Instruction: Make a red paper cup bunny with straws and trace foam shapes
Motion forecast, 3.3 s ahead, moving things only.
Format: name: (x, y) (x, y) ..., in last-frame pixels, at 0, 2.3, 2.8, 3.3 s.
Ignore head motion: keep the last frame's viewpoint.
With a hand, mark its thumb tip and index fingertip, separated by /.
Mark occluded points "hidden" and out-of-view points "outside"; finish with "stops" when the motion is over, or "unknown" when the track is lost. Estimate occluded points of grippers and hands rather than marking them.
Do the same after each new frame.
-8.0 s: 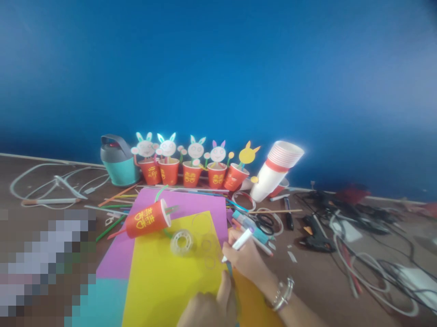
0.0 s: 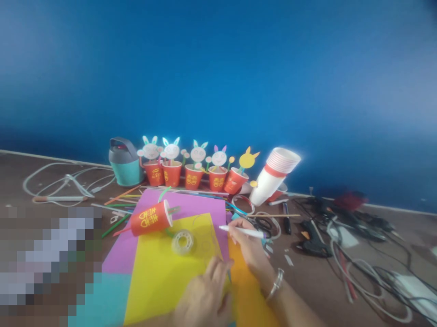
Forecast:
white marker pen: (244, 232) (224, 235) (238, 235) (233, 246)
left hand: (218, 290)/(231, 265) (188, 241)/(202, 230) (212, 257)/(220, 249) (183, 236)/(197, 218)
right hand: (231, 225)/(233, 233) (233, 244)/(220, 232) (239, 224)/(225, 216) (229, 244)/(226, 242)

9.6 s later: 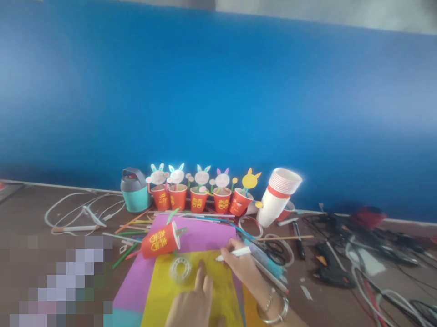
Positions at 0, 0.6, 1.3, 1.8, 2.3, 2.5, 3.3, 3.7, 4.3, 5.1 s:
left hand: (210, 320)/(207, 282) (211, 319)/(208, 282) outside/(212, 298) (216, 322)/(210, 287) stops

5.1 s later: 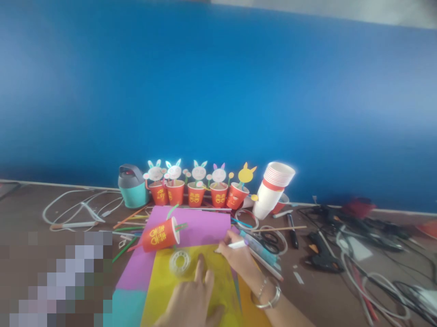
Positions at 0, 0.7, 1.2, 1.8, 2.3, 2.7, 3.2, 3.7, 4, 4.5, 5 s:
white marker pen: (232, 246) (232, 246) (231, 247) (229, 248) (228, 246) (242, 240) (237, 244) stops
left hand: (213, 307)/(208, 278) (212, 306)/(208, 275) (213, 306)/(207, 276) (215, 306)/(208, 276) (214, 306)/(208, 279) (214, 306)/(219, 272) stops
right hand: (222, 244)/(226, 247) (223, 245)/(226, 247) (223, 247)/(227, 249) (219, 245)/(224, 249) (216, 243)/(223, 248) (228, 238)/(236, 243) (226, 242)/(230, 247) stops

